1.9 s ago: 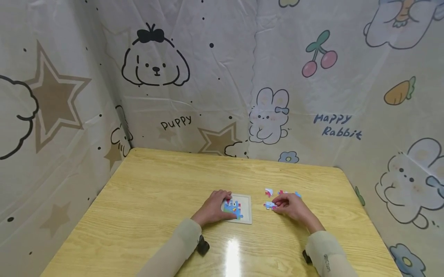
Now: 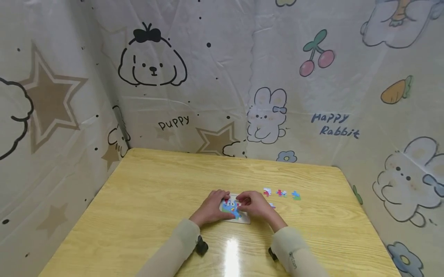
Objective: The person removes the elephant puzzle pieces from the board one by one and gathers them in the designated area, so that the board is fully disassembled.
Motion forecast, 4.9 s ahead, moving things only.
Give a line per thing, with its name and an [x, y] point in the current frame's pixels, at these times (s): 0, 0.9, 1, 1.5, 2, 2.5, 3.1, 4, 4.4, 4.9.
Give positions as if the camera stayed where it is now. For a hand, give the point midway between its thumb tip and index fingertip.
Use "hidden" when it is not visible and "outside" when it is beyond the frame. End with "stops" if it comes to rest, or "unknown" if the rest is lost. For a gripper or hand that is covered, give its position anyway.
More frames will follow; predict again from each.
blue puzzle piece with elephant eye: [234, 204] [234, 204] [234, 203] [234, 203] [235, 203] [237, 203] [240, 201] [256, 201] [267, 202] [282, 205]
right hand: [237, 202] [232, 202] [232, 202] [232, 203] [234, 204] [236, 200] [240, 198] [255, 197] [266, 198] [279, 202]

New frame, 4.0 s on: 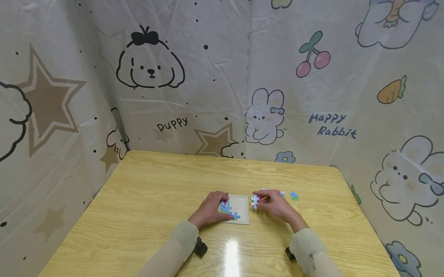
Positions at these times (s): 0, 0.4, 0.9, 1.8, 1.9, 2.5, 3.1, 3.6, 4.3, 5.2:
blue puzzle piece with elephant eye: [255, 202] [266, 203] [281, 206] stops
right hand: [253, 198] [264, 199] [278, 202] [280, 204] [280, 204] [279, 203] [269, 198] [247, 203] [234, 211] [232, 214]

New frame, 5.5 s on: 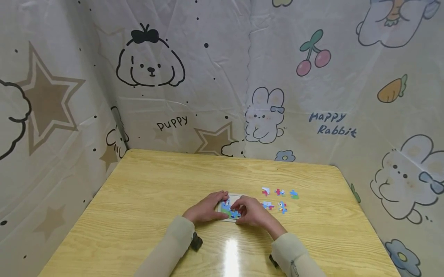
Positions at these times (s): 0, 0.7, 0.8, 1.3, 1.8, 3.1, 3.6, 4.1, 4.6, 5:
blue and green puzzle piece: [234, 215] [236, 213] [237, 213] [246, 210] [268, 206] [296, 206] stops
right hand: [233, 214] [235, 211] [236, 212] [246, 207] [267, 204] [295, 204] [294, 206] [295, 206] [294, 205] [275, 196]

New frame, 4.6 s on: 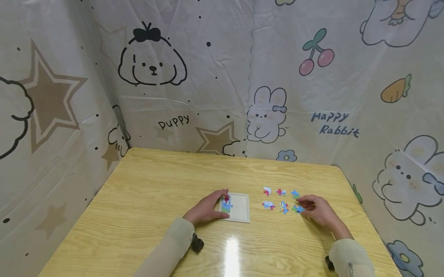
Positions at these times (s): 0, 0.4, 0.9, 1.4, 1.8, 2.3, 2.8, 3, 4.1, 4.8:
yellow, red and blue puzzle piece: [226, 198] [226, 198] [226, 198] [226, 198] [226, 198] [226, 199] [226, 198] [227, 197] [236, 197] [255, 211]
right hand: [295, 205] [276, 195] [241, 195] [231, 198] [229, 199] [228, 198] [228, 196] [228, 196] [235, 194] [256, 207]

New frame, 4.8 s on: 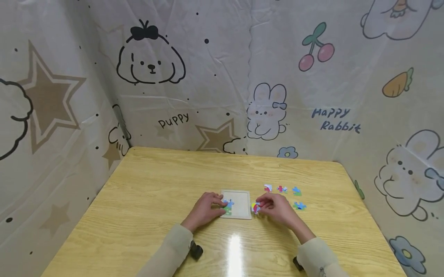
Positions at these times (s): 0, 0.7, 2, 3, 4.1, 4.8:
yellow, red and blue puzzle piece: [256, 208] [268, 218] [270, 221] stops
right hand: [257, 204] [268, 215] [270, 219] [256, 203] [229, 201] [229, 201]

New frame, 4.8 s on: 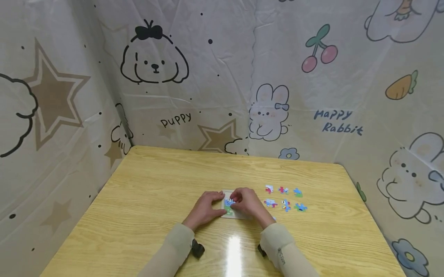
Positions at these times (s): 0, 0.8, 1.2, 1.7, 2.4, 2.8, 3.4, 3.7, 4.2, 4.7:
mostly blue puzzle piece: [229, 202] [232, 201] [241, 204] [254, 206] [276, 213] [285, 219] [288, 221] stops
right hand: [230, 201] [234, 200] [242, 202] [255, 205] [276, 211] [283, 217] [286, 221] [286, 220] [286, 219] [282, 212]

